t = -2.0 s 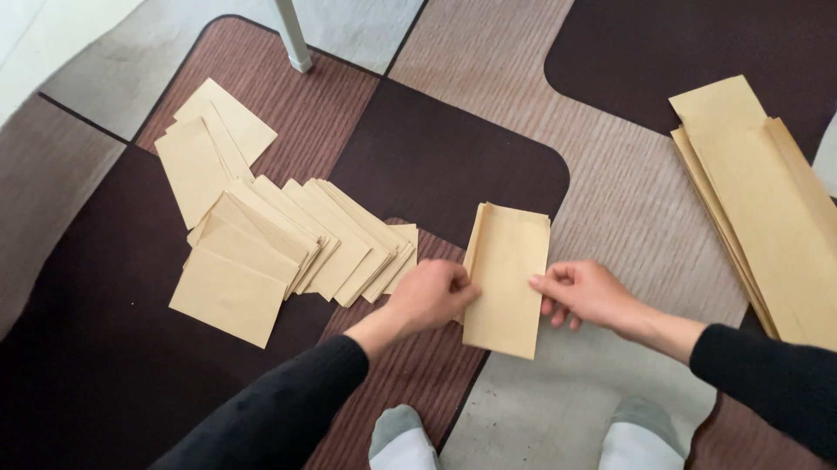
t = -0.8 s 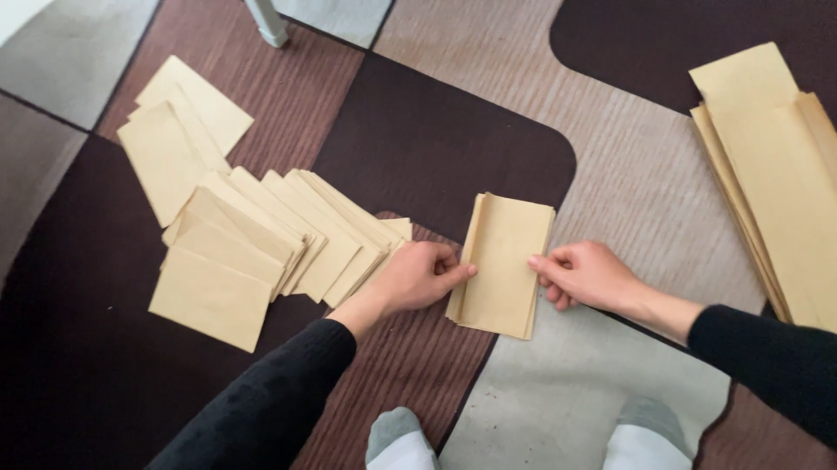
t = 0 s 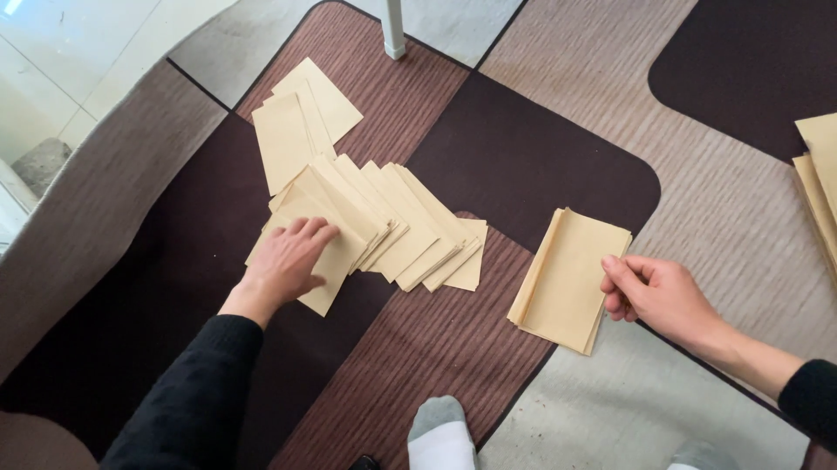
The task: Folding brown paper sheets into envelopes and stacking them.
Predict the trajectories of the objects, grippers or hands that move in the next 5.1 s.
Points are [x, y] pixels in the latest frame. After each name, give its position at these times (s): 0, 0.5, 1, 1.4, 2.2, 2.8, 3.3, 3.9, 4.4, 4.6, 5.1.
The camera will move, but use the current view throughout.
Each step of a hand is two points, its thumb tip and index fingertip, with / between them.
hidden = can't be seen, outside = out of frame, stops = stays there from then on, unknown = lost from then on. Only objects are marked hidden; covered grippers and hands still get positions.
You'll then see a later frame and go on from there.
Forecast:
brown paper sheet: [303, 266] [302, 261] [480, 267] [594, 322] [588, 275] [586, 277] stops
brown paper sheet: hidden hidden [315, 239] [315, 239] [315, 239] [315, 239] [315, 239] [315, 239] [309, 243] [315, 247] [393, 224]
left hand: [321, 278]/[334, 228] [340, 260]/[329, 247] [494, 213]/[480, 223] [574, 315]/[550, 319] [563, 269]/[543, 278] [558, 270]/[549, 238] [557, 271]/[573, 241] [476, 256]/[486, 246] [319, 267]/[356, 217] [332, 256]/[348, 213] [387, 195]/[383, 193]
right hand: [609, 263]/[608, 297] [604, 271]/[600, 300] [568, 278]/[560, 285] [631, 317]/[633, 331] [628, 271]/[636, 293] [620, 273]/[642, 301] [626, 270]/[638, 300] [647, 268]/[640, 293] [639, 268]/[625, 291] [629, 271]/[616, 294] [613, 275]/[607, 293]

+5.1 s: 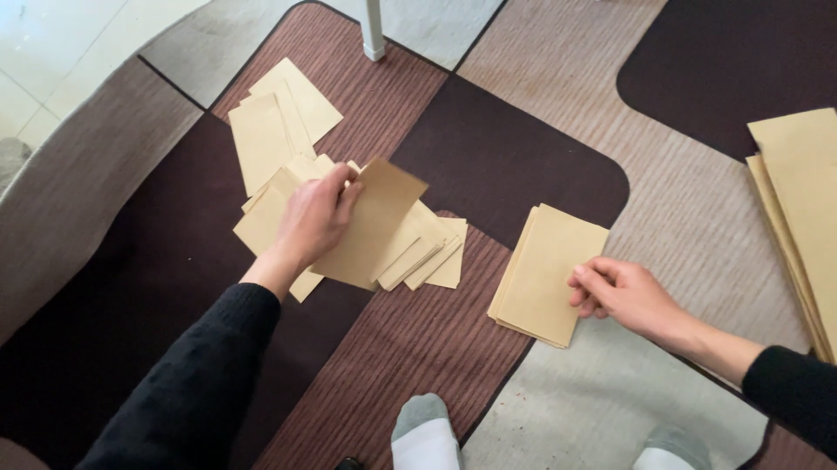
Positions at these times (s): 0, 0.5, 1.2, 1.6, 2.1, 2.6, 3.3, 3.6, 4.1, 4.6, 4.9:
brown paper sheet: [369, 225] [508, 258] [539, 276] [535, 321] [559, 268] [555, 266] [554, 264] [545, 263] stops
brown paper sheet: hidden hidden [382, 222] [377, 219] [377, 219] [377, 219] [377, 219] [377, 219] [367, 215] [396, 129] [482, 141]
left hand: [361, 194]/[357, 193] [490, 224]/[483, 219] [400, 206]/[375, 174] [509, 307]/[493, 309] [532, 258]/[514, 264] [528, 256]/[507, 263] [520, 239]/[504, 255] [497, 234]/[480, 242] [373, 221]/[317, 189] [369, 136]/[368, 147] [446, 139]/[453, 143]
right hand: [579, 268]/[574, 287] [537, 268]/[534, 272] [567, 275]/[562, 278] [567, 313]/[565, 323] [589, 272]/[600, 296] [586, 271]/[598, 298] [598, 264]/[594, 291] [600, 262]/[598, 291] [589, 247]/[576, 272] [540, 180]/[529, 189] [516, 139]/[511, 145]

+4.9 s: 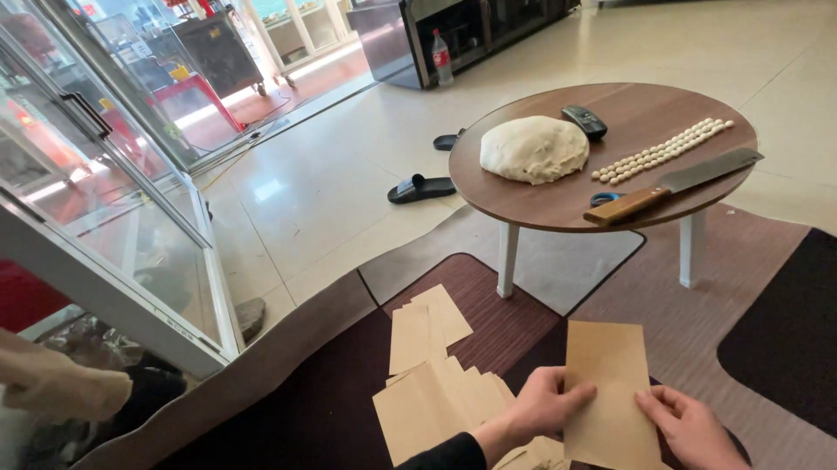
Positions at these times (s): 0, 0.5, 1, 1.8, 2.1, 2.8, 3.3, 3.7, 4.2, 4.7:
brown paper sheet: [609, 394] [636, 434] outside stops
brown paper sheet: [416, 420] [416, 420] [416, 420] [416, 420] [416, 420] [416, 420] [412, 433] [420, 429] outside outside
left hand: [584, 389]/[586, 392] [594, 419]/[590, 429] outside outside outside outside [452, 438]/[445, 417] outside/[447, 420] outside outside
right hand: [642, 400]/[636, 403] [676, 463]/[675, 468] outside outside outside outside outside outside outside outside

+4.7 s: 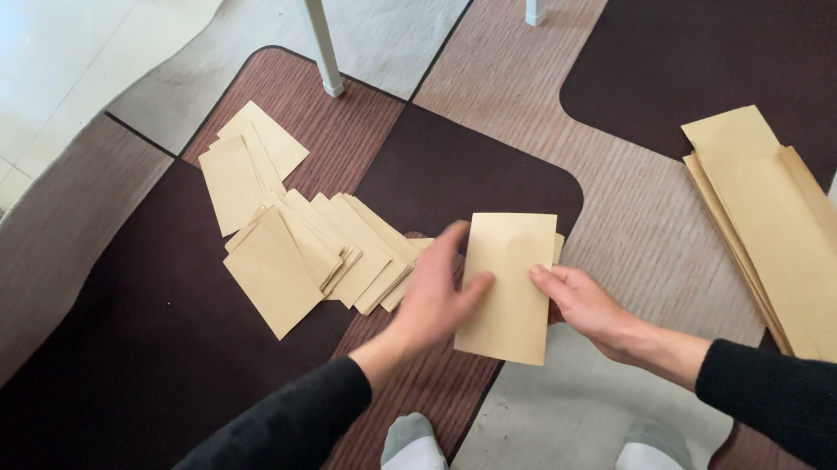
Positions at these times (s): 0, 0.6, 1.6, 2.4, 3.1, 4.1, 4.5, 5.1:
brown paper sheet: hidden hidden hidden hidden [282, 247] [364, 236] [358, 214] [499, 290]
brown paper sheet: [273, 273] [273, 273] [273, 273] [264, 276] [376, 260] [401, 243] stops
left hand: [493, 286]/[470, 232] [486, 278]/[471, 285] [491, 270]/[471, 274] [283, 271]/[254, 262] [373, 277]/[361, 235] [349, 230]/[341, 242] [351, 214]/[339, 231] [478, 279]/[462, 293]
right hand: [536, 267]/[523, 290] [545, 290]/[553, 307] [546, 285]/[559, 304] [540, 286]/[541, 305] [541, 289]/[542, 308] [529, 293]/[524, 300] [529, 285]/[524, 289] [542, 299]/[541, 309]

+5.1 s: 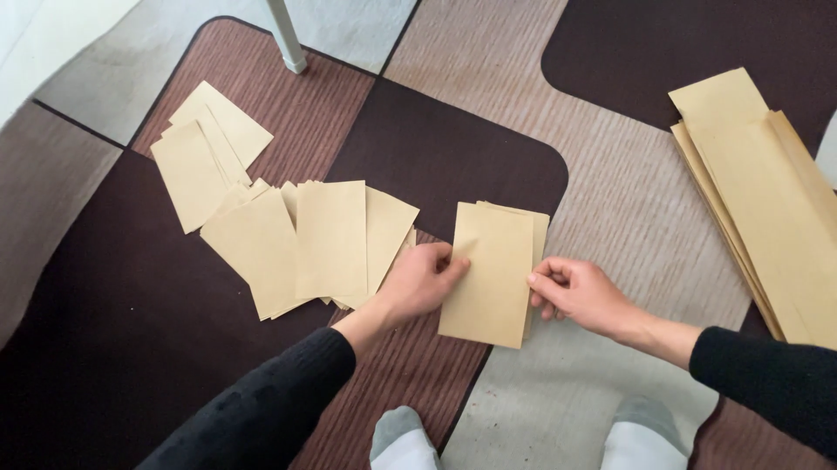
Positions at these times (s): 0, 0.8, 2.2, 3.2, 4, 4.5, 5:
brown paper sheet: [488, 274] [503, 267] [498, 268] [498, 268] hidden hidden hidden
brown paper sheet: [331, 242] [331, 242] [329, 234] [497, 287] [504, 263] stops
brown paper sheet: [387, 232] [387, 232] [387, 232] [387, 232] [387, 232] [387, 232] [360, 247]
left hand: [466, 265]/[451, 279] [481, 264]/[460, 272] [327, 219]/[313, 236] [475, 274]/[459, 278] [483, 253]/[463, 261] [476, 245]/[456, 259] [370, 237]/[335, 204]
right hand: [532, 280]/[532, 290] [541, 275]/[547, 289] [530, 274]/[530, 289] [536, 279]/[544, 295] [538, 264]/[548, 280] [539, 262]/[553, 283] [545, 260]/[547, 284]

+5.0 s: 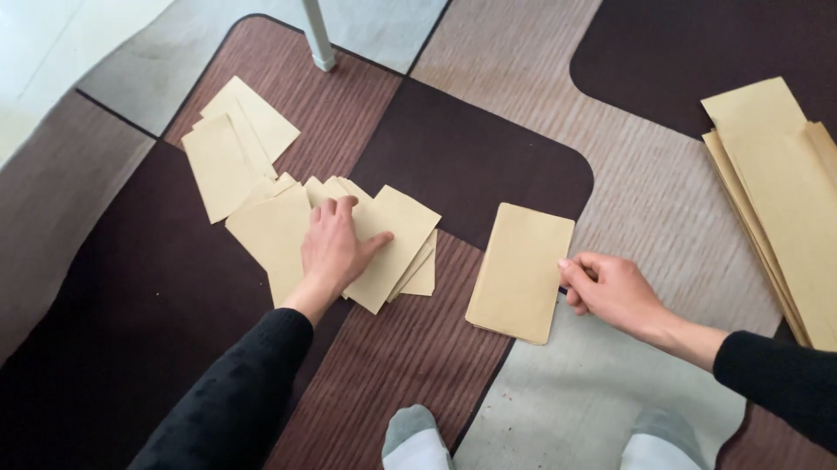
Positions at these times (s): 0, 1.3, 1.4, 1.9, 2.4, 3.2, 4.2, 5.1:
brown paper sheet: [385, 247] [523, 265] [522, 274] [523, 274] [522, 273] [556, 280] stops
left hand: [390, 238]/[357, 204] [491, 253]/[481, 262] [491, 261]/[478, 268] [495, 265]/[478, 270] [494, 266]/[475, 270] [422, 216]/[397, 206] [421, 253]/[406, 221] [336, 262]/[326, 267]
right hand: [566, 267]/[567, 290] [555, 257]/[554, 269] [554, 271]/[557, 286] [554, 278]/[565, 295] [553, 278]/[565, 296] [738, 222]/[738, 226] [638, 347]/[637, 294] [544, 265]/[537, 254]

